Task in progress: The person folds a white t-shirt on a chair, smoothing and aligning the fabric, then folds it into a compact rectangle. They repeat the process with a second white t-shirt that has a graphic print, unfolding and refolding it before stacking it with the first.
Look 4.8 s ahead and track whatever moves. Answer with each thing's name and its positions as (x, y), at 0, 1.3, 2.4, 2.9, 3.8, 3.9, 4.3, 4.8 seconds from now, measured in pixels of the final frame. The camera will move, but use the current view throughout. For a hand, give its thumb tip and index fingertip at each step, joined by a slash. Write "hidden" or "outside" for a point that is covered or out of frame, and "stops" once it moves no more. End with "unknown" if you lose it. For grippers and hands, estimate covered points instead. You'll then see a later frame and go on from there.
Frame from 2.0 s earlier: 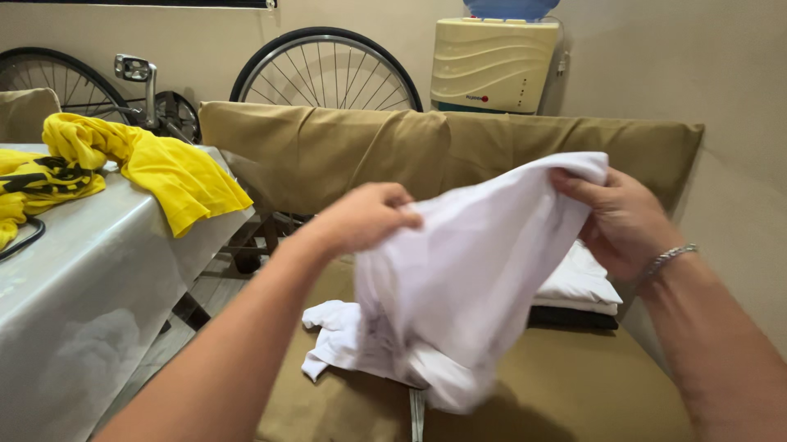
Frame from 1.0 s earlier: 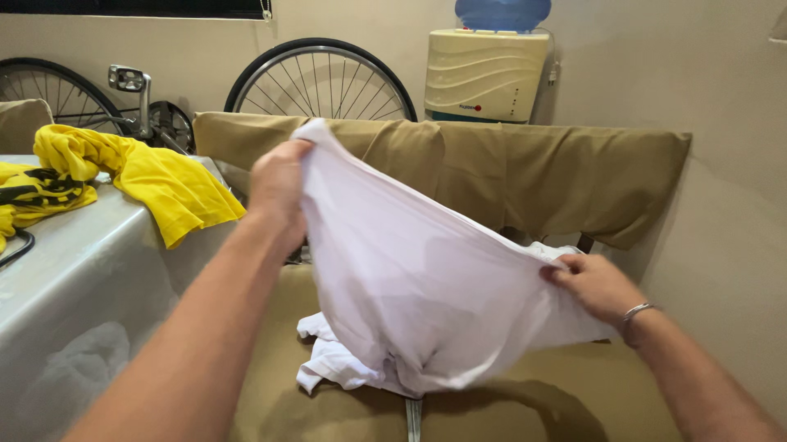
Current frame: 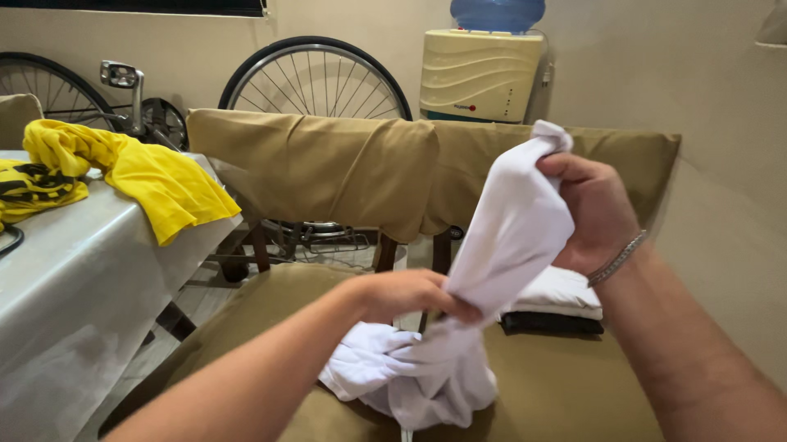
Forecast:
white t-shirt with graphic print: (461, 307) (461, 269) (432, 324) (466, 294) (466, 278) (457, 282) (431, 283) (439, 318)
left hand: (458, 314)/(473, 308) (274, 201)/(287, 199) (375, 200)/(381, 200) (450, 283)/(449, 289) (301, 227)/(285, 232) (295, 224)/(282, 232) (292, 194)/(294, 200) (457, 258)/(453, 248)
right hand: (544, 162)/(516, 166) (661, 164)/(649, 170) (534, 224)/(531, 212) (545, 161)/(536, 171) (694, 192)/(680, 194) (683, 200)/(668, 203) (651, 218)/(642, 227) (445, 259)/(444, 263)

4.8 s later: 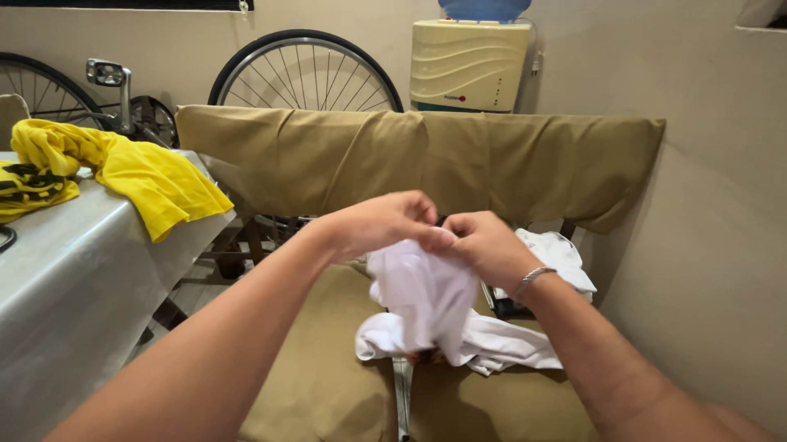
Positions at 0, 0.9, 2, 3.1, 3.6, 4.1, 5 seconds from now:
white t-shirt with graphic print: (428, 304) (464, 297) (493, 293) (504, 264) (480, 279) (431, 224) (431, 269)
left hand: (443, 245)/(441, 234) (458, 279)/(457, 271) (438, 267)/(436, 286) (375, 275)/(385, 278) (450, 273)/(465, 273) (305, 148)/(323, 150) (310, 180)/(317, 190)
right hand: (432, 246)/(432, 250) (486, 202)/(479, 205) (524, 205)/(521, 218) (558, 153)/(544, 162) (469, 179)/(463, 188) (535, 122)/(525, 131) (543, 198)/(545, 209)

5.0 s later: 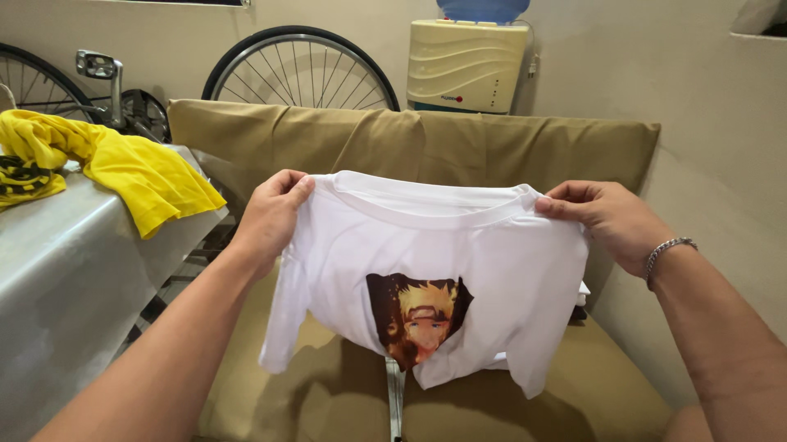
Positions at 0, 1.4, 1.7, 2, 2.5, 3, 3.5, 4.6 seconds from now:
white t-shirt with graphic print: (430, 270) (475, 265) (459, 265) (459, 303) (504, 273) (473, 328) (483, 274) (448, 305)
left hand: (310, 179)/(317, 189) (328, 192)/(343, 189) (318, 176)/(331, 173) (411, 207)/(421, 207) (463, 281)/(465, 284) (475, 237)/(485, 241) (405, 259)/(406, 269) (268, 257)/(280, 239)
right hand: (543, 201)/(544, 212) (558, 187)/(557, 199) (547, 206)/(546, 215) (474, 245)/(465, 223) (577, 141)/(558, 140) (497, 247)/(480, 212) (575, 146)/(565, 149) (606, 201)/(605, 215)

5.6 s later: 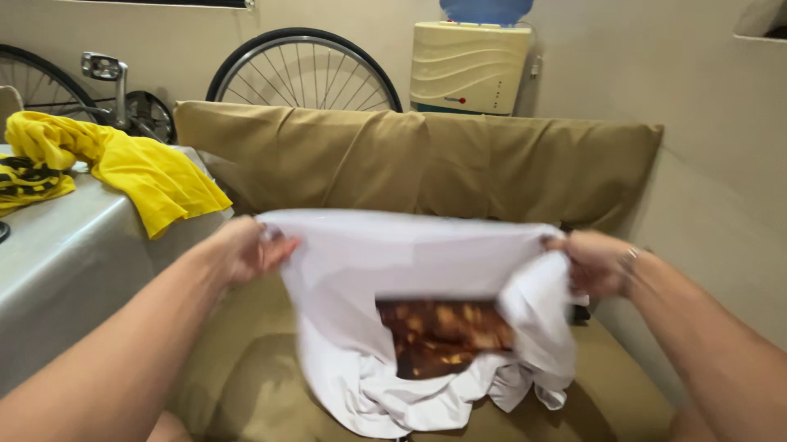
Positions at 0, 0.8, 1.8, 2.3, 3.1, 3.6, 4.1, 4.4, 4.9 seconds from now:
white t-shirt with graphic print: (424, 313) (418, 284) (413, 329) (415, 324) (428, 351) (429, 337) (419, 355) (416, 365) (413, 312)
left hand: (268, 224)/(283, 232) (236, 286)/(251, 279) (230, 298)/(241, 296) (236, 288)/(246, 288) (278, 374)/(264, 376) (273, 383)/(267, 379) (265, 386)/(260, 389) (268, 439)/outside (292, 327)/(295, 339)
right hand: (540, 246)/(530, 259) (561, 315)/(559, 307) (568, 376)/(572, 373) (569, 348)/(559, 351) outside (611, 371)/(597, 365) (607, 395)/(607, 387) outside/(602, 437) (567, 301)/(552, 312)

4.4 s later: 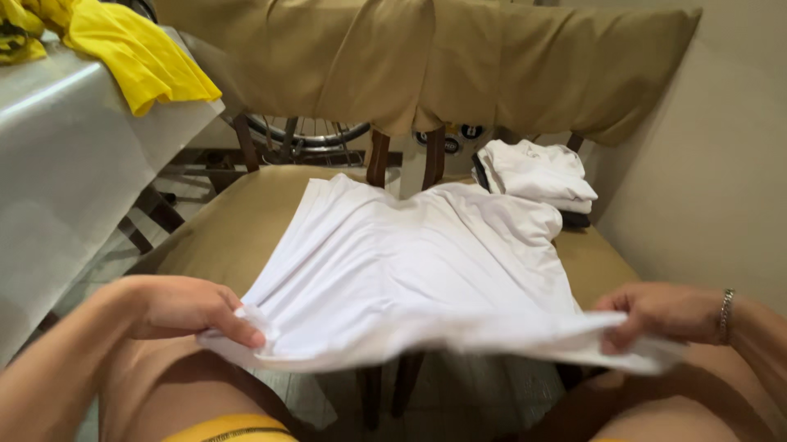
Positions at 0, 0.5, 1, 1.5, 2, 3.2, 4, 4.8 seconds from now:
white t-shirt with graphic print: (412, 270) (409, 223) (403, 230) (408, 215) (420, 225) (429, 228) (415, 107) (411, 237)
left hand: (260, 336)/(248, 342) (283, 235)/(287, 250) (280, 235)/(284, 236) (202, 168)/(210, 164) (217, 195)/(218, 186) (202, 185)/(215, 185) (155, 28)/(158, 31) (209, 257)/(210, 237)
right hand: (606, 345)/(594, 338) (571, 212)/(553, 226) (528, 191)/(545, 200) (614, 163)/(594, 169) (642, 212)/(634, 200) (680, 218)/(670, 213) (681, 25)/(669, 27) (628, 285)/(625, 285)

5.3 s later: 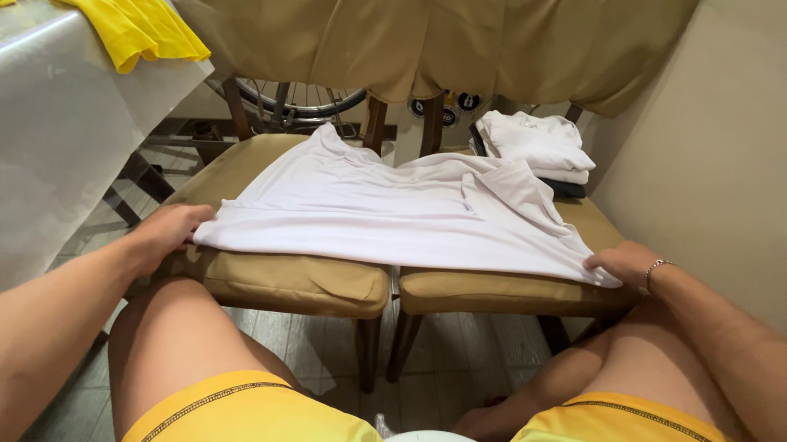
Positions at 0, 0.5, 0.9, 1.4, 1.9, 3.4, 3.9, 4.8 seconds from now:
white t-shirt with graphic print: (400, 215) (404, 215) (427, 214) (446, 212) (448, 212) (406, 219) (399, 189) (405, 208)
left hand: (210, 220)/(206, 229) (219, 226)/(214, 215) (324, 204)/(309, 177) (398, 229)/(385, 224) (404, 224)/(411, 227) (192, 185)/(210, 191) (230, 142)/(226, 148) (219, 271)/(228, 258)
right hand: (589, 264)/(605, 271) (597, 279)/(608, 274) (440, 212)/(441, 221) (420, 218)/(416, 232) (419, 232)/(412, 238) (543, 280)/(537, 265) (528, 175)/(536, 191) (567, 253)/(547, 243)

